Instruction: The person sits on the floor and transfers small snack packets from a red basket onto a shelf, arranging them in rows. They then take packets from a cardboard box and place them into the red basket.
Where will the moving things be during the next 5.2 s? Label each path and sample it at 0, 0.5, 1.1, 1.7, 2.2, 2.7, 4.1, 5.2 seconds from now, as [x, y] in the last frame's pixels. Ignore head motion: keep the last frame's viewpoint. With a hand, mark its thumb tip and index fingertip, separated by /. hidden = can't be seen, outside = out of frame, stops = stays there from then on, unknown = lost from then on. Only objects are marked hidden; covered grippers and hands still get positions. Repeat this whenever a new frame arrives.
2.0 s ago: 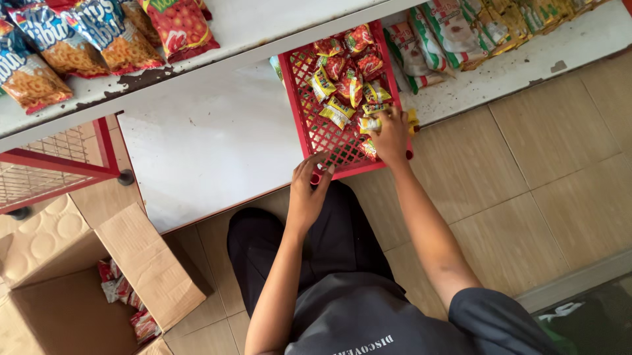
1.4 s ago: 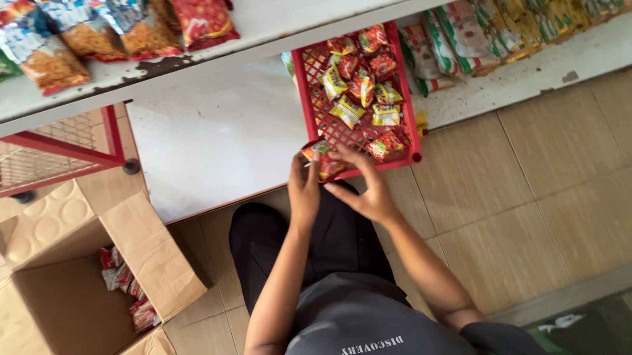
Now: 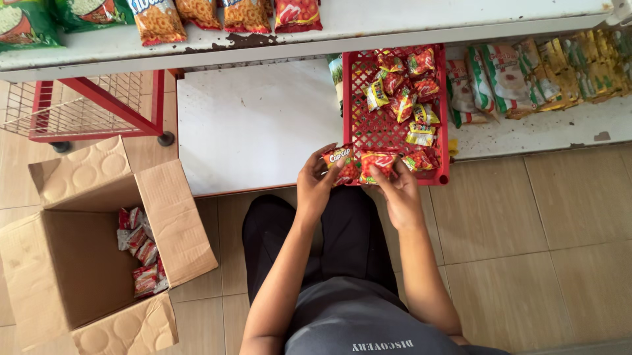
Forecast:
red Cup-Cup snack packet: [340, 164] [336, 158] [353, 155] [347, 147] [339, 148] [339, 152] [309, 155] [275, 139]
red Cup-Cup snack packet: [378, 166] [365, 162] [383, 159] [358, 154] [349, 155] [350, 159] [289, 136] outside
red Cup-Cup snack packet: [426, 114] [426, 114] [426, 114] [426, 114] [413, 110] [405, 136] outside outside
red Cup-Cup snack packet: [403, 105] [403, 105] [403, 105] [403, 105] [389, 119] [369, 193] stops
left hand: [342, 161]/[335, 146] [339, 156]/[336, 143] [358, 163]/[351, 145] [354, 159]/[342, 141] [346, 158]/[332, 140] [350, 163]/[333, 143] [300, 154]/[271, 120] [283, 149]/[256, 125]
right hand: [374, 171]/[378, 155] [363, 165]/[369, 151] [379, 163]/[394, 147] [402, 149]/[394, 145] [407, 115]/[420, 100] [423, 147]/[412, 126] outside outside

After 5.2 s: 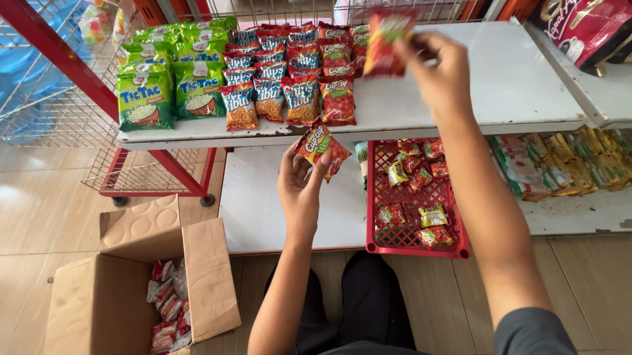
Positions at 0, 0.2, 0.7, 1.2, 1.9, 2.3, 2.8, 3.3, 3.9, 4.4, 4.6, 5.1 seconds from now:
red Cup-Cup snack packet: [322, 150] [325, 156] [324, 156] [337, 151] [380, 62] [372, 66] stops
red Cup-Cup snack packet: [389, 42] [374, 58] [362, 66] [355, 81] hidden hidden hidden hidden hidden hidden hidden hidden
red Cup-Cup snack packet: [390, 215] [390, 215] [390, 215] [390, 215] [390, 215] [390, 215] [390, 215] [390, 215] [403, 180] [371, 193] [373, 192] [367, 194]
red Cup-Cup snack packet: [436, 237] [436, 237] [436, 237] [436, 237] [436, 237] [436, 237] [436, 237] [436, 237] [436, 237] [436, 237] [428, 213] [427, 202]
left hand: [326, 159]/[309, 141] [328, 163]/[315, 148] [325, 163]/[316, 152] [340, 166]/[330, 141] [366, 163]/[366, 143] [352, 166]/[355, 153] [360, 167]/[365, 156] [374, 207]/[376, 192] [362, 219]/[358, 205] [358, 212]/[353, 205] stops
right hand: [392, 54]/[394, 54] [379, 55]/[383, 57] [367, 60]/[375, 62] [352, 173]/[343, 129] [374, 76]/[391, 60] [369, 79]/[382, 52] [400, 70]/[412, 48] [443, 212]/[450, 204] [389, 204]/[405, 191] [422, 211]/[432, 208] [424, 212]/[451, 202] [426, 208]/[454, 199]

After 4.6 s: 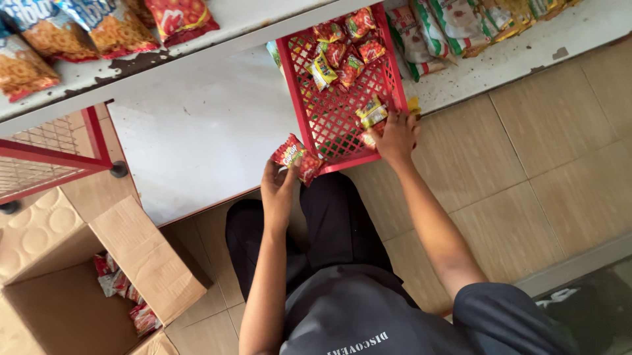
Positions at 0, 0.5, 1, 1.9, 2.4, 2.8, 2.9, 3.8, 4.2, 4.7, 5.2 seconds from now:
red Cup-Cup snack packet: [298, 159] [291, 162] [292, 166] [299, 161] [285, 175] [259, 207] [256, 210] [235, 232] [222, 254] [129, 310] [137, 286]
red Cup-Cup snack packet: [373, 136] [368, 132] [326, 157] [307, 160] [296, 167] [280, 178] [276, 178] [265, 184] [259, 189] [213, 194] [220, 189]
red Cup-Cup snack packet: [371, 112] [371, 112] [371, 112] [368, 115] [354, 132] [319, 161] [316, 162] [305, 201] [309, 196] [229, 8] [206, 13]
left hand: [296, 161]/[291, 151] [297, 161]/[292, 153] [311, 159]/[305, 147] [310, 163]/[299, 151] [299, 165]/[290, 152] [296, 173]/[283, 160] [294, 174]/[279, 161] [290, 178]/[261, 160] [281, 175]/[251, 159] [248, 171]/[216, 157] [249, 173]/[216, 158]
right hand: [369, 128]/[394, 108] [371, 128]/[397, 108] [345, 146]/[355, 133] [355, 123]/[376, 95] [375, 132]/[363, 114] [335, 156]/[334, 138] [334, 160]/[334, 142] [318, 181]/[315, 161] [322, 159]/[320, 139] outside outside

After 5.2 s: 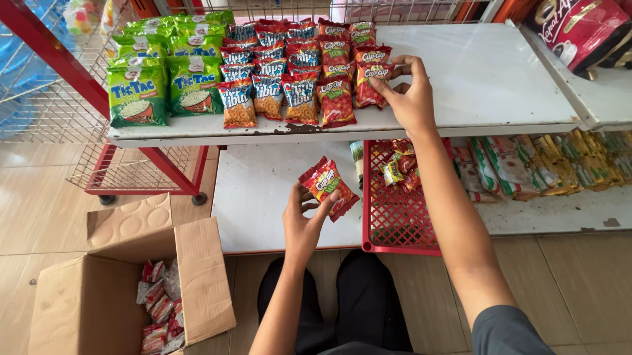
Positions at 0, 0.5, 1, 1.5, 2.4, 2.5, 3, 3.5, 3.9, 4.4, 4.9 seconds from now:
red Cup-Cup snack packet: [328, 187] [326, 185] [328, 185] [327, 192] [333, 197] [334, 197] [335, 199] [329, 204] [328, 204] [324, 206] [319, 202]
red Cup-Cup snack packet: [331, 187] [326, 184] [348, 154] [373, 90] [365, 93] [365, 92] [378, 99] stops
red Cup-Cup snack packet: [372, 85] [380, 69] stops
left hand: [336, 195]/[313, 179] [333, 192]/[317, 180] [327, 196]/[317, 180] [325, 199]/[317, 186] [332, 202]/[324, 190] [333, 202]/[325, 188] [335, 205]/[327, 189] [327, 208]/[319, 194] [326, 208]/[319, 193] [324, 210]/[316, 196] [318, 207]/[312, 195]
right hand: [373, 80]/[394, 62] [360, 150]/[361, 129] [365, 165]/[361, 148] [377, 101]/[389, 91] [359, 114]/[390, 77] [357, 114]/[390, 75] [329, 117]/[323, 93] [317, 123]/[320, 102] [298, 126]/[297, 92] stops

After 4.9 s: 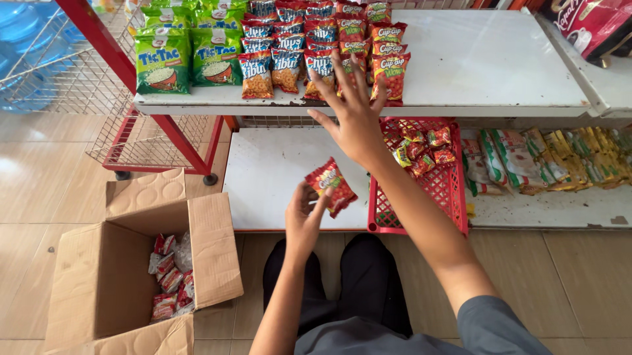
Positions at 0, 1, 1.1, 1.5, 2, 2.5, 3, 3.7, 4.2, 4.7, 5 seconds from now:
red Cup-Cup snack packet: [331, 186] [402, 183] [431, 167] [437, 49] [409, 21] hidden hidden hidden [448, 20] stops
red Cup-Cup snack packet: [402, 156] [402, 156] [402, 156] [402, 156] [402, 156] [402, 156] [403, 149] [395, 179] [441, 186] [447, 190] [446, 187]
red Cup-Cup snack packet: [350, 79] [350, 79] [350, 79] [350, 79] [350, 79] [350, 79] [350, 79] [350, 79] [350, 79] [382, 89] [383, 81]
left hand: [330, 191]/[324, 180] [381, 181]/[377, 169] [388, 181]/[386, 159] [412, 181]/[411, 144] [401, 172]/[404, 147] [393, 184]/[389, 158] [395, 207]/[395, 180] [396, 184]/[392, 166] [394, 139]/[395, 108] [369, 104]/[384, 47] [371, 101]/[388, 36]
right hand: [311, 114]/[314, 74] [393, 195]/[398, 180] [421, 179]/[426, 168] [427, 57]/[436, 51] [411, 25]/[429, 21] [470, 141]/[466, 139] [393, 154]/[415, 147] [388, 214]/[403, 188] [435, 207]/[452, 177] [442, 206]/[454, 179] [440, 204]/[454, 179]

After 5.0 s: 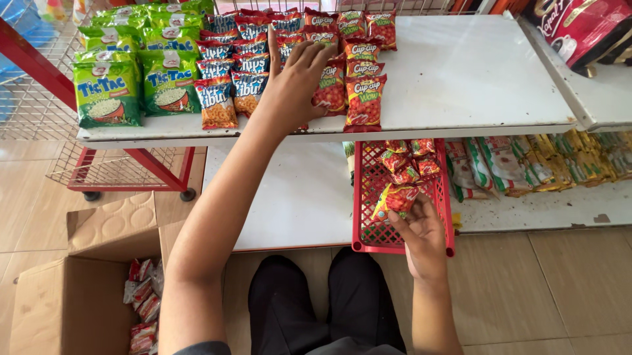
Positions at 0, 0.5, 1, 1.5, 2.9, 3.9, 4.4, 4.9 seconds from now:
red Cup-Cup snack packet: [395, 201] [396, 203] [393, 198] [350, 115] [330, 102] stops
red Cup-Cup snack packet: [330, 91] [335, 89] [333, 82] [326, 86] [330, 67] stops
left hand: [322, 110]/[332, 45] [327, 119]/[339, 45] [331, 107]/[340, 32] [319, 61]/[333, 51] [335, 132]/[329, 50] [336, 129]/[331, 60] [337, 124]/[320, 58] [333, 124]/[315, 60]
right hand: [392, 217]/[406, 191] [393, 220]/[404, 194] [390, 215]/[402, 189] [347, 128]/[373, 95] [350, 45]/[352, 34] [343, 46]/[349, 38] [407, 30]/[391, 41] [391, 40]/[373, 46]

